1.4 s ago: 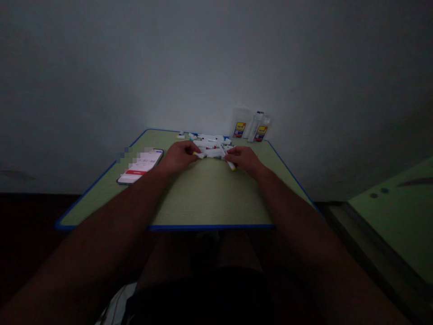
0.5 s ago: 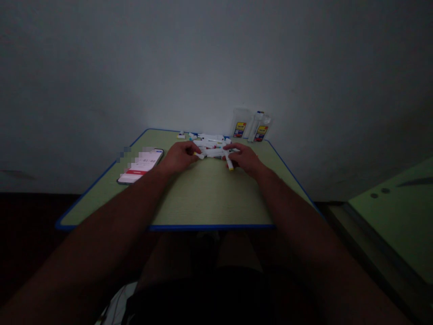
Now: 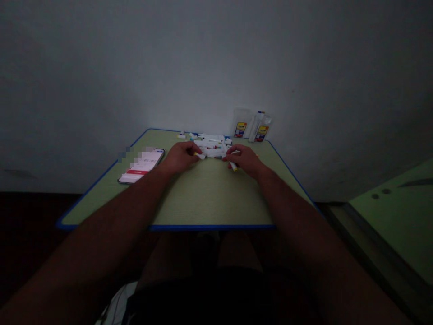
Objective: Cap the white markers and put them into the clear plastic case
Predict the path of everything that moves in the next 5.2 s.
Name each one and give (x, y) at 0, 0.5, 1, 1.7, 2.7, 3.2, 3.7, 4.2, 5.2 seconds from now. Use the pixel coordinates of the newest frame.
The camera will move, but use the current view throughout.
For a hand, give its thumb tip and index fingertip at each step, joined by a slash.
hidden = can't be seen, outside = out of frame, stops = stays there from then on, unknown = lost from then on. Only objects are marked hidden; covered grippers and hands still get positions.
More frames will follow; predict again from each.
white marker with yellow end: (229, 160) (229, 159) (228, 158) (226, 156) (226, 158) (226, 159) (227, 160) (224, 161) (221, 164)
right hand: (224, 159)/(228, 155) (224, 158)/(229, 153) (223, 159)/(227, 153) (224, 159)/(226, 154) (225, 159)/(225, 155) (225, 159)/(226, 155) (225, 161)/(224, 157) (225, 164)/(223, 160) (224, 166)/(221, 162)

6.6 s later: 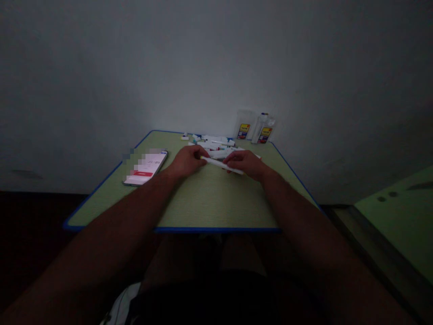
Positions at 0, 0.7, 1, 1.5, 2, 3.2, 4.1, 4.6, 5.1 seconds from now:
white marker with yellow end: (224, 166) (221, 163) (220, 161) (220, 160) (220, 161) (220, 160) (222, 159) (222, 160) (228, 157)

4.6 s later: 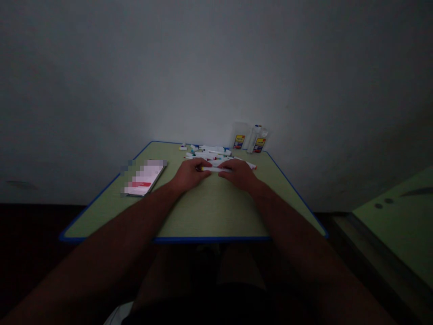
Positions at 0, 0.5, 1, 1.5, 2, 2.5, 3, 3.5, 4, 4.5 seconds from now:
white marker with yellow end: (219, 170) (224, 167) (233, 159) (242, 155) (251, 151) (269, 135) (279, 118) (267, 130) (260, 137) (259, 137)
white cap with yellow end: (206, 169) (211, 166) (221, 156) (244, 140) (265, 141) (286, 129) (294, 109) (275, 120) (265, 126) (263, 127)
left hand: (209, 173)/(211, 168) (206, 172)/(208, 164) (204, 175)/(205, 171) (205, 176)/(205, 172) stops
right hand: (220, 174)/(217, 169) (224, 170)/(223, 165) (232, 162)/(231, 158) (240, 155)/(244, 148) (249, 150)/(265, 135) (279, 131)/(289, 123) (292, 106)/(292, 102) (271, 122)/(271, 120) (266, 126)/(264, 127) (264, 129)/(262, 127)

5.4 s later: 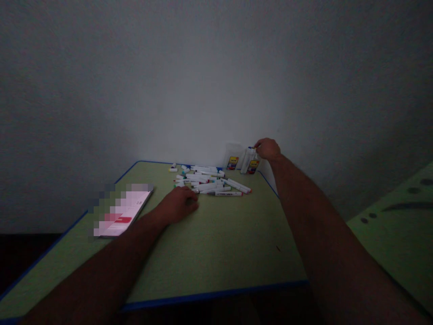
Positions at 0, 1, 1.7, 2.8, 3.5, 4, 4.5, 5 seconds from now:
left hand: (197, 204)/(197, 203) (197, 204)/(197, 202) (189, 197)/(189, 196) (189, 199)/(189, 192) (186, 199)/(188, 195) (186, 199)/(187, 194) (186, 199)/(186, 195) (183, 188)/(189, 183)
right hand: (258, 150)/(255, 148) (260, 149)/(257, 146) (237, 170)/(235, 171) (231, 195)/(227, 189) (229, 198)/(225, 193) (227, 191)/(226, 190) (228, 187)/(229, 188) (228, 186)/(227, 186)

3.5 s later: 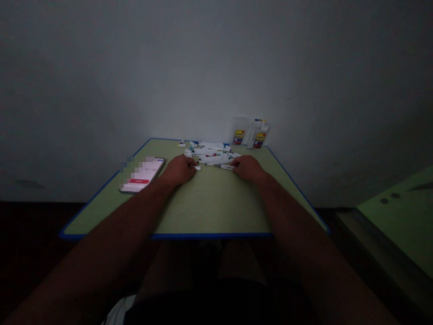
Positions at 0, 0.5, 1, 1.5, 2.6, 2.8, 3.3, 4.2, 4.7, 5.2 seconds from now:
white cap with red end: hidden hidden hidden hidden (196, 152) (197, 150) (199, 156) (200, 160) (182, 146) (186, 160)
left hand: (194, 169)/(196, 166) (194, 169)/(195, 166) (194, 169)/(195, 166) (191, 160)/(196, 156) (197, 155)/(199, 153) (195, 153)/(199, 151) (199, 160)/(202, 158) (201, 165)/(202, 162) (184, 150)/(186, 147) (187, 162)/(183, 160)
right hand: (234, 169)/(231, 165) (232, 162)/(231, 162) (233, 158)/(233, 158) (232, 157)/(232, 157) (230, 158)/(231, 155) (230, 158)/(231, 156) (231, 155)/(233, 152) (232, 155)/(229, 150) (231, 154)/(230, 153) (230, 156)/(230, 154)

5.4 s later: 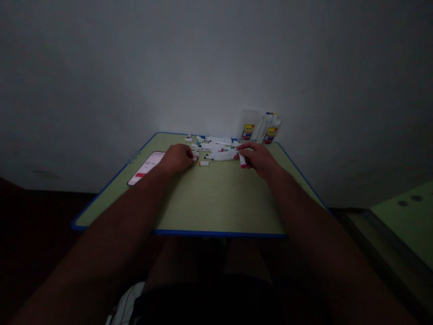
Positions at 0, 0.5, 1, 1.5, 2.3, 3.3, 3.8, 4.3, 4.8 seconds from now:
white cap with pink end: (194, 155) (194, 155) (192, 155) (191, 155) (192, 151) (200, 155) (201, 156) stops
left hand: (195, 162)/(192, 160) (182, 151)/(188, 150) (187, 161)/(195, 158) (187, 161)/(193, 160) (187, 158)/(189, 156) (200, 154)/(200, 148) (202, 157)/(203, 150) stops

